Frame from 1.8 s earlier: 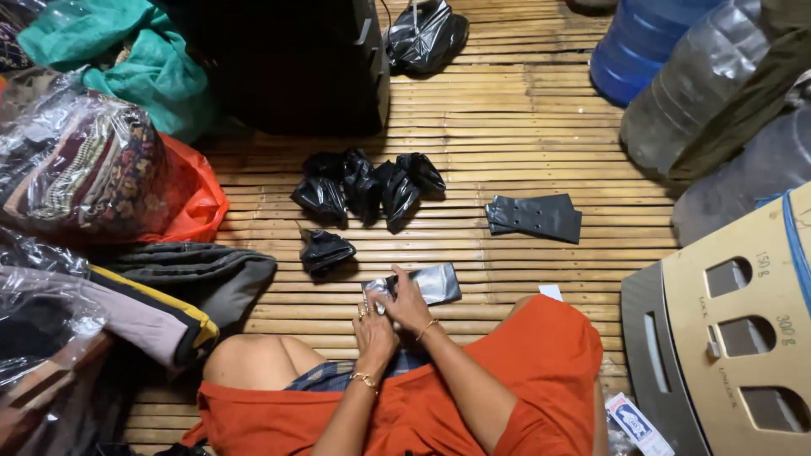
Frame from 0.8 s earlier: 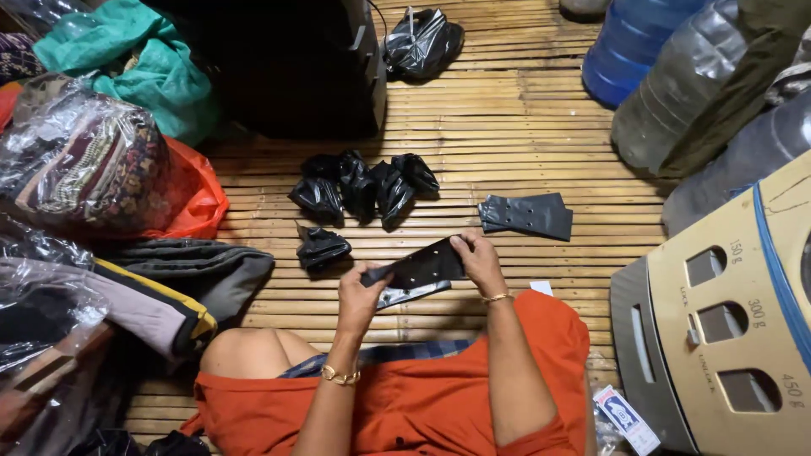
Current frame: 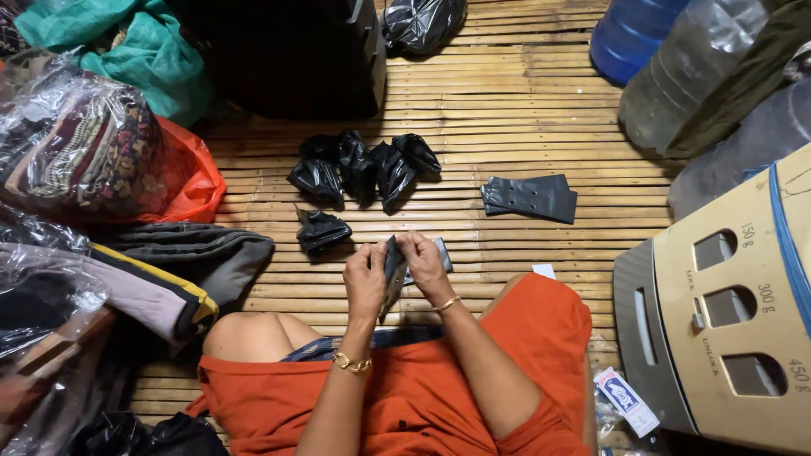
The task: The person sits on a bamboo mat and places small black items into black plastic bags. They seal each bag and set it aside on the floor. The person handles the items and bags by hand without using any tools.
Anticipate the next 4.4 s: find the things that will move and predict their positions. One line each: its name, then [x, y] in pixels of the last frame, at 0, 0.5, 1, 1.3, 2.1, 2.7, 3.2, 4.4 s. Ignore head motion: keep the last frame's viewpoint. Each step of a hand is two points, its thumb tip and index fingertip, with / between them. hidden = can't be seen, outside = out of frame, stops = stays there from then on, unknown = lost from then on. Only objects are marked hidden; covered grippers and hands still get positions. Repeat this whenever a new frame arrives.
small black plastic bag: [394, 266] [387, 281] [394, 284] [400, 282] [400, 263] [389, 252] [375, 272] [372, 227]
left hand: [383, 245]/[387, 262] [369, 244]/[379, 274] [373, 244]/[388, 269] [374, 245]/[388, 275] [392, 254]/[389, 264] [384, 277]/[375, 259] [346, 272]/[345, 258] [362, 261]/[364, 236]
right hand: [398, 235]/[398, 254] [366, 272]/[391, 293] [387, 263]/[398, 280] [397, 243]/[412, 267] [391, 253]/[399, 259] [392, 255]/[397, 260] [385, 282]/[382, 251] [404, 254]/[417, 215]

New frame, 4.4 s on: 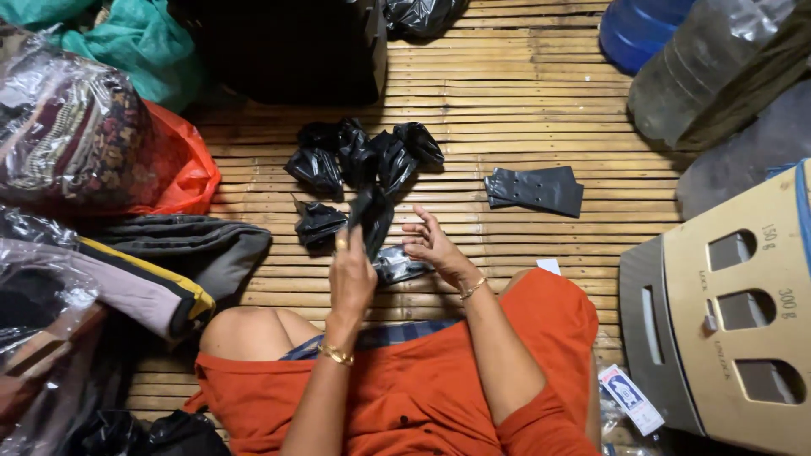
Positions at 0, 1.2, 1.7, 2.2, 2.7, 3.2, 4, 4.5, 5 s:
small black plastic bag: [370, 219] [338, 206] stops
small black plastic bag: hidden [411, 266] [398, 261] [395, 258] [392, 256] [466, 198] [408, 265] [380, 286] [394, 276]
left hand: [361, 255]/[363, 229] [338, 150]/[330, 129] [358, 275]/[361, 265] [380, 290]/[384, 275] [392, 292]/[384, 271] [393, 288]/[381, 267] [390, 266]/[389, 266] [356, 252]/[376, 264] [365, 240]/[383, 262]
right hand: [403, 248]/[416, 207] [384, 274]/[393, 274] [380, 273]/[387, 269] [384, 253]/[394, 263] [393, 255]/[396, 262] [472, 197]/[466, 209] [412, 242]/[420, 207] [353, 264]/[368, 271] [388, 241]/[401, 257]

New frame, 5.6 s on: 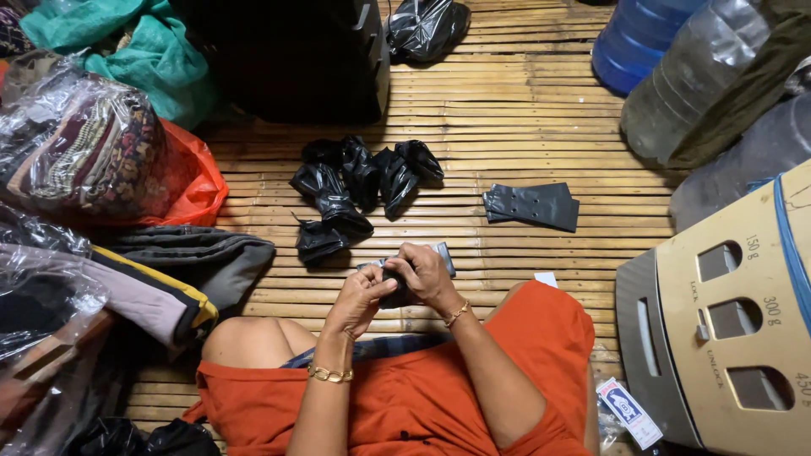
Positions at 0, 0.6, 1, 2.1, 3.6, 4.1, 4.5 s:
small black plastic bag: [397, 286] [390, 273] [395, 270] [394, 292] [404, 254] [400, 252] [403, 268]
left hand: [396, 280]/[382, 280] [353, 250]/[376, 282] [364, 251]/[374, 262] [381, 260]/[381, 269] [384, 292]/[385, 270] [385, 285]/[399, 275] [393, 289]/[386, 271]
right hand: [386, 257]/[401, 268] [392, 248]/[400, 263] [395, 247]/[399, 262] [381, 260]/[384, 241] [432, 244]/[429, 229] [417, 252]/[422, 231] [419, 255]/[418, 235]

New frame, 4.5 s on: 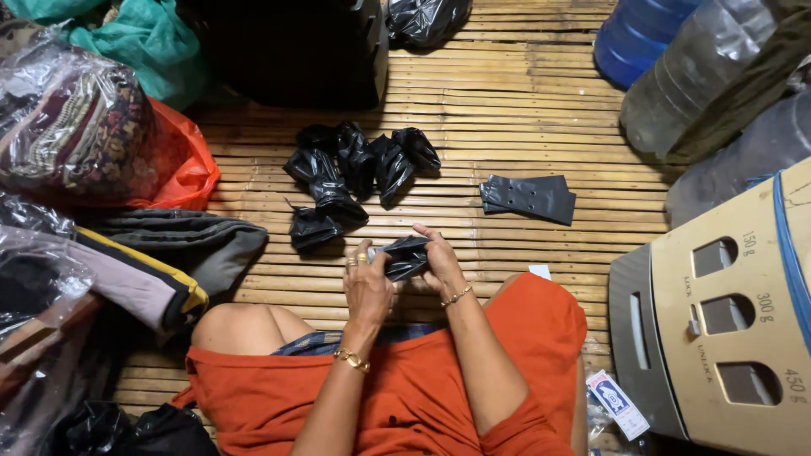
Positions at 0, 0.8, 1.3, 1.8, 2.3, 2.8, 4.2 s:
small black plastic bag: [404, 257] [374, 238] [316, 133] [325, 139] stops
stack of flat shiny black bags: [426, 255] [426, 255] [406, 241] [407, 239] [412, 231] [415, 238] [427, 235]
left hand: [396, 278]/[389, 260] [365, 268]/[379, 246] [364, 208]/[358, 185] [369, 285]/[365, 281] [378, 287]/[378, 266] [394, 290]/[391, 266] [392, 240]/[390, 256]
right hand: [422, 245]/[421, 225] [405, 240]/[413, 210] [388, 271]/[390, 251] [397, 257]/[389, 243] [391, 251]/[385, 237] [401, 251]/[396, 238] [406, 241]/[410, 251]

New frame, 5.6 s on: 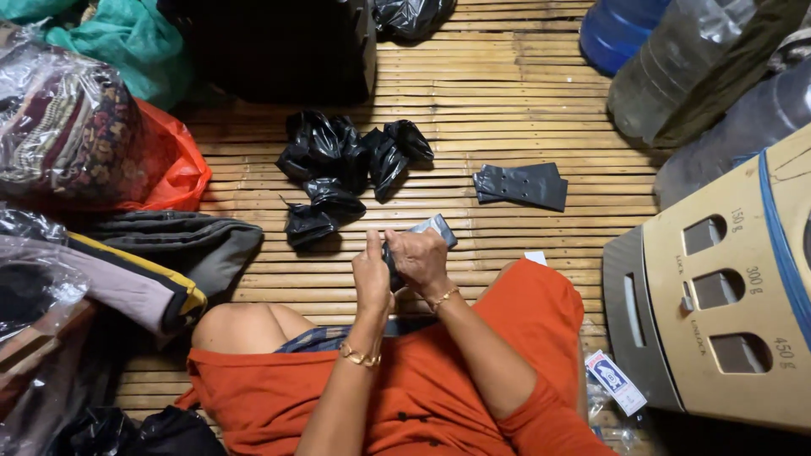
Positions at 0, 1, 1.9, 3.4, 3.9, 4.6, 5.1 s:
small black plastic bag: [394, 266] [401, 265] [408, 273] [387, 264] [391, 253] [334, 229] [377, 257]
left hand: [371, 230]/[387, 260] [394, 240]/[397, 249] [391, 260]/[389, 258] [394, 263]/[373, 276] [363, 260]/[360, 269] [314, 248]/[316, 245] [377, 258]/[366, 270]
right hand: [385, 233]/[399, 258] [391, 236]/[402, 245] [387, 246]/[403, 247] [394, 246]/[395, 223] [413, 236]/[412, 213] [423, 212]/[417, 194] [382, 257]/[390, 245]

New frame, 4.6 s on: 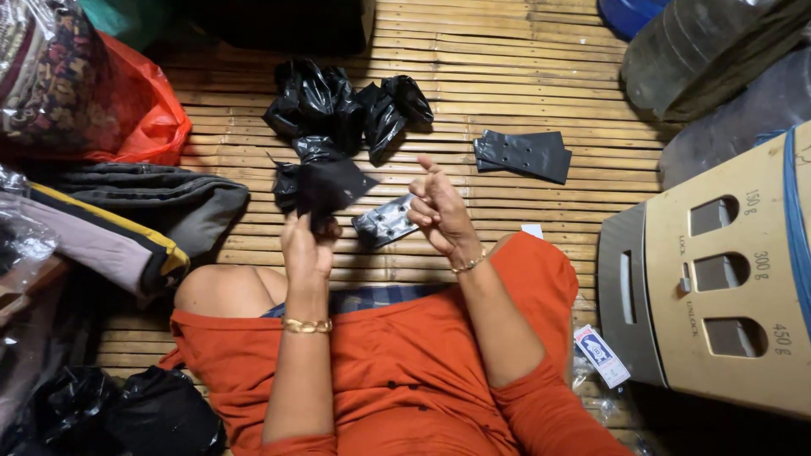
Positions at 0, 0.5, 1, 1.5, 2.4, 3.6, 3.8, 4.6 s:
small black plastic bag: [329, 187] [374, 220] [372, 233] [399, 221] [373, 223] [265, 137] stops
stack of flat shiny black bags: [390, 219] [390, 219] [390, 219] [390, 219] [390, 219] [390, 219] [390, 219] [412, 182]
left hand: [308, 208]/[310, 204] [375, 221]/[363, 233] [343, 229]/[344, 219] [389, 241]/[387, 232] [339, 225]/[337, 220] [383, 253]/[377, 234] [385, 252]/[383, 243] [388, 247]/[376, 234]
right hand: [428, 175]/[422, 155] [380, 221]/[389, 208] [384, 202]/[382, 208] [406, 215]/[405, 193] [403, 213]/[396, 197] [393, 226]/[395, 229] [380, 232]/[390, 228] [404, 234]/[398, 230]

